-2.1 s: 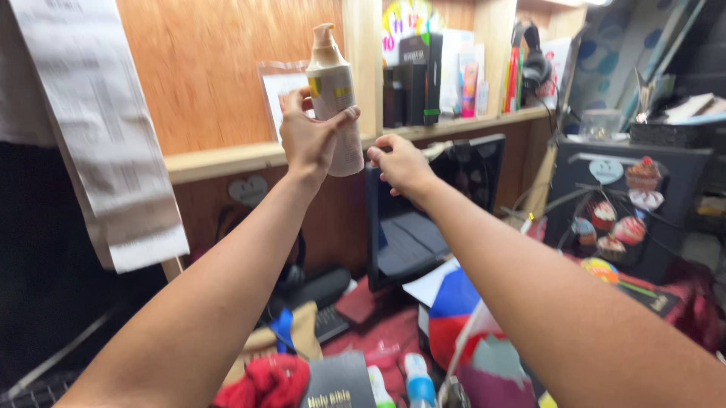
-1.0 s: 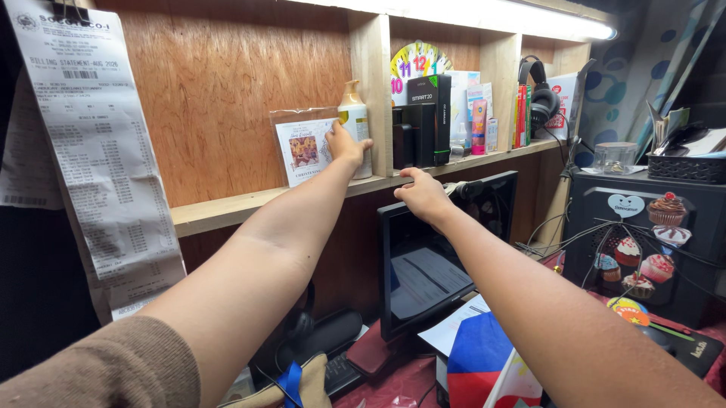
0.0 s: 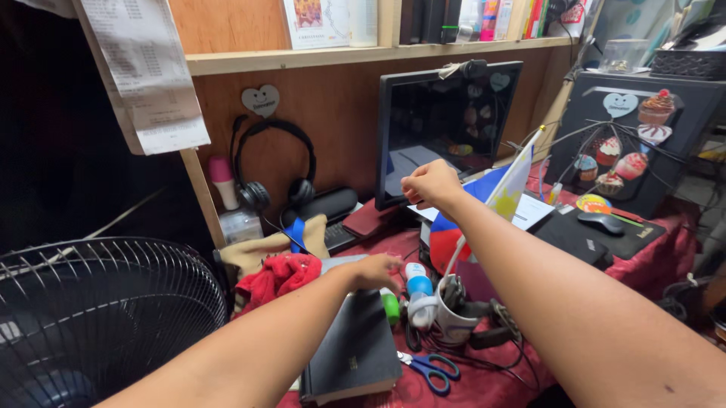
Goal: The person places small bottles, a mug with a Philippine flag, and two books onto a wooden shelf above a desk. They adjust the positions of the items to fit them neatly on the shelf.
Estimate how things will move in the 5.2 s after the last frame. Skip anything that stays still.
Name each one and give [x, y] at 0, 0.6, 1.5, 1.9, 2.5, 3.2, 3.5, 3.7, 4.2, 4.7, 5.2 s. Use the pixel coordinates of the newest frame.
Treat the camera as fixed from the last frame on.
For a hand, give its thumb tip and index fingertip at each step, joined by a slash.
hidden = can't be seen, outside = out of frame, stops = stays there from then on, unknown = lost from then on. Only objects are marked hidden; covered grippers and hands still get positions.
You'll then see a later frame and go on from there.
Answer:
blue-capped roll-on deodorant: [417, 281] [417, 281] [432, 282] [432, 275] [414, 247] [415, 191] [421, 191] [429, 193] [430, 195] [428, 185] [402, 158]
green-capped roll-on deodorant: [389, 304] [389, 304] [389, 304] [389, 304] [389, 304] [389, 304] [389, 304] [389, 304] [399, 305] [389, 205] [370, 151]
left hand: [398, 289]/[404, 264] [404, 297]/[419, 286] [434, 293]/[438, 276] [441, 293]/[437, 272] [430, 274]/[421, 243] [418, 280]/[413, 276] [416, 282]/[411, 279] [408, 287]/[403, 273] [403, 278]/[398, 254] [399, 204]/[378, 182] [377, 139]/[381, 145]
right hand: [403, 182]/[406, 190] [419, 194]/[418, 196] [434, 246]/[429, 245] [444, 242]/[436, 241] [412, 238]/[421, 235] [402, 206]/[420, 189] [408, 207]/[424, 188] [415, 209]/[431, 188] [419, 215]/[433, 193] [413, 199]/[431, 178] [390, 169]/[398, 156]

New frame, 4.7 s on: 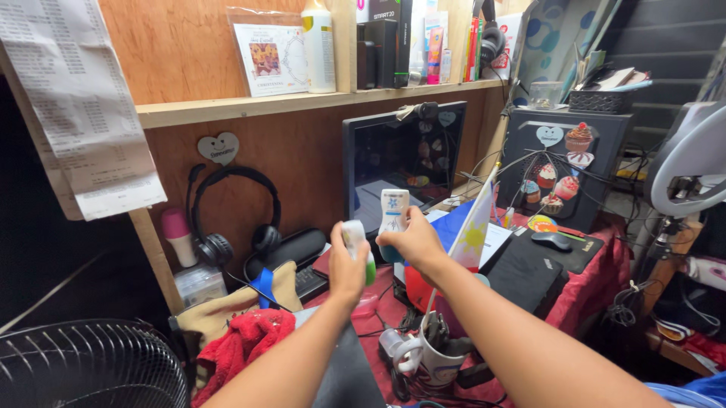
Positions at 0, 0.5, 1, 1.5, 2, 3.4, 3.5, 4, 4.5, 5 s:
blue-capped roll-on deodorant: [394, 223] [368, 202] [358, 172] [352, 132] [332, 81] [295, 66] [294, 66] [295, 72] stops
green-capped roll-on deodorant: [358, 249] [336, 201] [329, 173] [318, 126] [294, 69] [264, 71] stops
left hand: [367, 243]/[343, 222] [340, 183]/[344, 187] [337, 153]/[335, 148] [326, 102]/[322, 98] [302, 41]/[294, 36] [272, 60]/[251, 34] [273, 62]/[250, 31] [278, 67]/[247, 23] [342, 170]/[335, 144] [364, 329]/[364, 308]
right hand: [380, 239]/[395, 215] [355, 210]/[362, 196] [346, 177]/[352, 161] [339, 134]/[345, 114] [319, 78]/[331, 58] [287, 68]/[307, 57] [288, 71]/[307, 57] [311, 82]/[324, 69] [348, 171]/[346, 177] [368, 307]/[366, 305]

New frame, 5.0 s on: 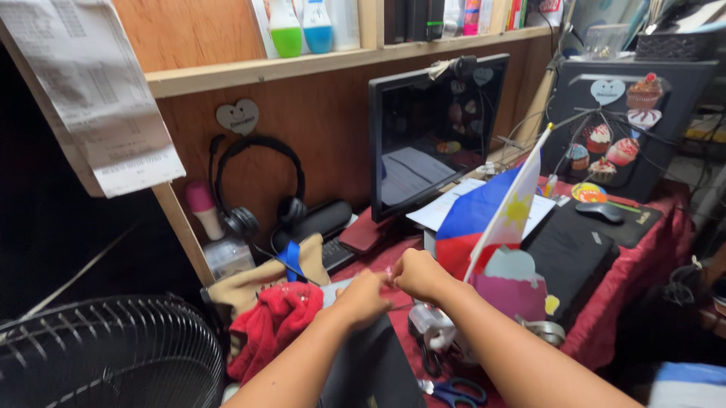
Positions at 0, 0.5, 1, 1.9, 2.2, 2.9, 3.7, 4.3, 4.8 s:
white printed mug with pens and cards: [454, 337] [454, 337] [475, 317] [458, 334] [457, 315] [422, 270] [372, 236] [343, 238] [339, 230]
small Philippine flag on a stick: [490, 218] [490, 218] [490, 218] [494, 204] [481, 186] [411, 129] [382, 96] [372, 110] [368, 100]
gray spring hand grip exerciser: [542, 334] [542, 334] [542, 334] [543, 335] [528, 304] [444, 248] [424, 198] [394, 171] [380, 157]
left hand: [393, 304]/[392, 282] [422, 355]/[417, 326] [463, 327]/[453, 305] [450, 310]/[453, 319] [434, 291]/[437, 306] [384, 248]/[391, 263] [333, 214]/[340, 229] [302, 216]/[311, 235] [295, 213]/[307, 230]
right hand: [397, 281]/[394, 279] [411, 320]/[417, 309] [452, 308]/[438, 295] [454, 286]/[444, 273] [462, 274]/[452, 264] [459, 213]/[469, 197] [416, 200]/[422, 201] [391, 164]/[397, 171] [372, 161]/[379, 165]

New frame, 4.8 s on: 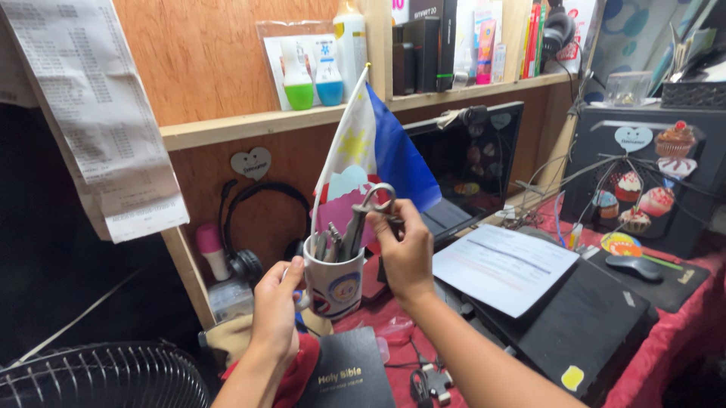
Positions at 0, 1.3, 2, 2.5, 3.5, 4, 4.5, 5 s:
white printed mug with pens and cards: [335, 281] [329, 286] [330, 285] [333, 286] [315, 258] [293, 243] [295, 251] [287, 256]
small Philippine flag on a stick: [374, 150] [382, 130] [389, 116] [395, 123] [367, 108] [379, 124] [377, 109] [365, 85]
gray spring hand grip exerciser: [369, 215] [375, 244] [371, 245] [364, 243] [362, 217] [336, 191] [337, 202] [334, 221]
left hand: [296, 260]/[308, 276] [286, 257]/[288, 271] [293, 255]/[297, 270] [296, 258]/[299, 274] [270, 227]/[276, 242] [250, 213]/[257, 230] [256, 220]/[264, 236] [247, 223]/[249, 241]
right hand: [370, 212]/[379, 216] [339, 143]/[356, 159] [314, 145]/[335, 153] [320, 148]/[334, 154] [387, 157]/[380, 186] [433, 123]/[448, 119] [430, 57]/[438, 50] [406, 9]/outside

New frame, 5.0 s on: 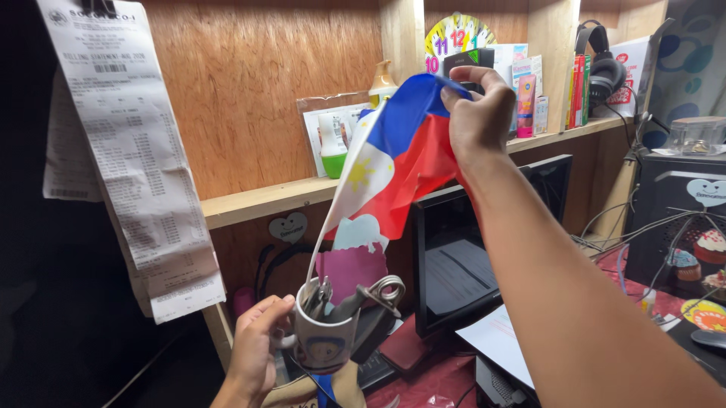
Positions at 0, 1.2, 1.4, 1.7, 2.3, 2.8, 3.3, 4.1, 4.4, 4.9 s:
white printed mug with pens and cards: [324, 333] [341, 325] [334, 323] [324, 319] [305, 315] [310, 317] [305, 288] [269, 183] [275, 164] [265, 151]
small Philippine flag on a stick: [403, 153] [310, 143] [325, 144] [315, 152] [389, 182] [398, 184] [386, 168] [339, 73] [341, 60] [329, 40]
gray spring hand grip exerciser: [374, 304] [379, 281] [374, 276] [361, 270] [343, 272] [352, 274] [347, 246] [317, 138] [320, 113] [308, 110]
left hand: [286, 297]/[287, 317] [306, 295]/[313, 313] [299, 296]/[306, 314] [289, 295]/[296, 312] [260, 290]/[260, 301] [267, 289]/[264, 306] [262, 262]/[269, 269] [226, 144]/[225, 157] [229, 126]/[229, 137] [225, 114]/[224, 125]
right hand: [446, 89]/[453, 74] [351, 86]/[352, 81] [378, 97]/[374, 93] [371, 113]/[361, 108] [450, 170]/[452, 163] [466, 159]/[465, 154] [435, 193]/[440, 184] [380, 110]/[399, 65] [376, 90]/[392, 48] [386, 45]/[384, 25]

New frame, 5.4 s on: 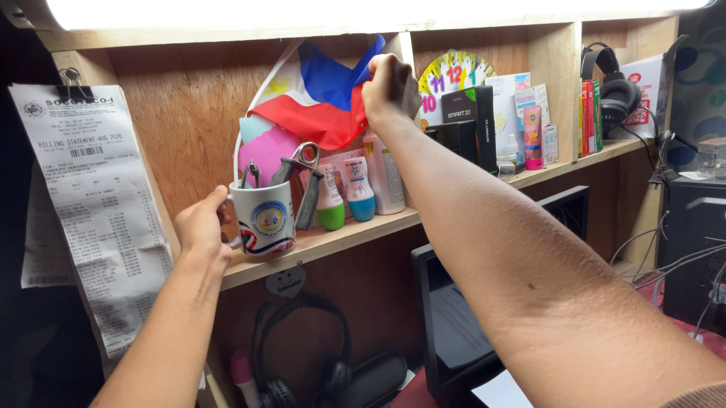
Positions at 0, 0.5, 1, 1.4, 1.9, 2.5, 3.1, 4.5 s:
white printed mug with pens and cards: [264, 219] [276, 217] [281, 214] stops
left hand: [222, 188]/[225, 201] [237, 189]/[238, 203] [244, 187]/[251, 203] [242, 190]/[250, 205] [241, 191]/[250, 204] [243, 190]/[251, 206] [244, 189]/[254, 205] [246, 194]/[248, 207]
right hand: [373, 82]/[368, 76] [368, 73]/[373, 68] [353, 84]/[360, 72] [367, 83]/[366, 71] [349, 76]/[384, 46] [360, 90]/[357, 80] [343, 164]/[335, 155] [334, 176]/[335, 159]

